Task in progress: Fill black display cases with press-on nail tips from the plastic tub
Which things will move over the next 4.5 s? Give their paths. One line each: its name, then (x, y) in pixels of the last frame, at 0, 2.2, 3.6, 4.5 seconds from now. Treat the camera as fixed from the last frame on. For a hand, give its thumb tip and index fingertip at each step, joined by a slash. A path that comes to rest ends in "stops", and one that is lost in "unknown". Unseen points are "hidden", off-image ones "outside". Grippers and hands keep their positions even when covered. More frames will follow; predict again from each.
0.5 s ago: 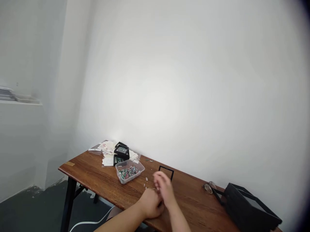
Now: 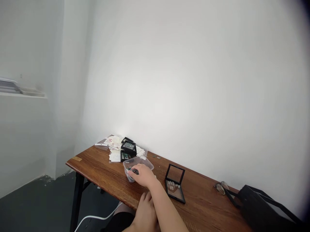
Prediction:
clear plastic tub of nail tips: (138, 168) (145, 213) (140, 173) (142, 173)
left hand: (166, 215)/(163, 204) (146, 227)/(124, 176) (139, 187)/(128, 166) outside
right hand: (130, 174)/(132, 172) (139, 188)/(140, 196) (207, 226)/outside outside

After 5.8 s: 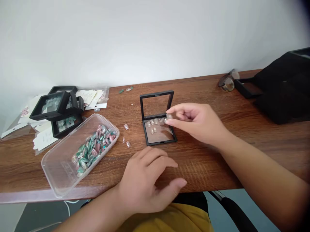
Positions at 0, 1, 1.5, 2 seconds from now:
small translucent nail tip: (167, 120) (161, 132) (160, 131) hidden
left hand: (183, 177)/(177, 163) (168, 161)/(163, 145) (168, 156)/(157, 131) (169, 156)/(160, 130)
right hand: (168, 122)/(169, 117) (161, 133)/(158, 130) stops

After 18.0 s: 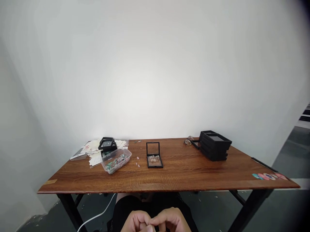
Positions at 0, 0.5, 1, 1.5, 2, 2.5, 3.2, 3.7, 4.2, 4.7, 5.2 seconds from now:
pearly press-on nail tip: hidden hidden (153, 222) (147, 200) (146, 222) (138, 214) (143, 213) (144, 225) (144, 220) (144, 224) (142, 217)

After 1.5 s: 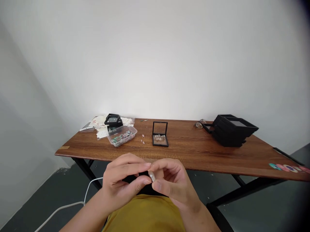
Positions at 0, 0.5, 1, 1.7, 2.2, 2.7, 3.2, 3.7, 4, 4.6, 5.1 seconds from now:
pearly press-on nail tip: (152, 177) (150, 198) (141, 190) (147, 188) (147, 198) (147, 193) (147, 197) (145, 190) (144, 187) (145, 188) (146, 189)
left hand: (151, 183)/(152, 166) (146, 196)/(155, 188) (143, 198)/(152, 184) (151, 196)/(153, 177) (152, 200)/(148, 188) (151, 197)/(147, 184) (155, 211)/(147, 189) (149, 202)/(151, 181) (145, 193)/(151, 181) (145, 193)/(149, 185) (139, 177)/(144, 177)
right hand: (152, 185)/(148, 173) (148, 203)/(142, 196) (144, 188)/(137, 192) (149, 185)/(144, 187) (147, 196)/(140, 198) (150, 189)/(146, 198) (148, 191)/(150, 200) (146, 190)/(148, 198) (145, 186)/(147, 194) stops

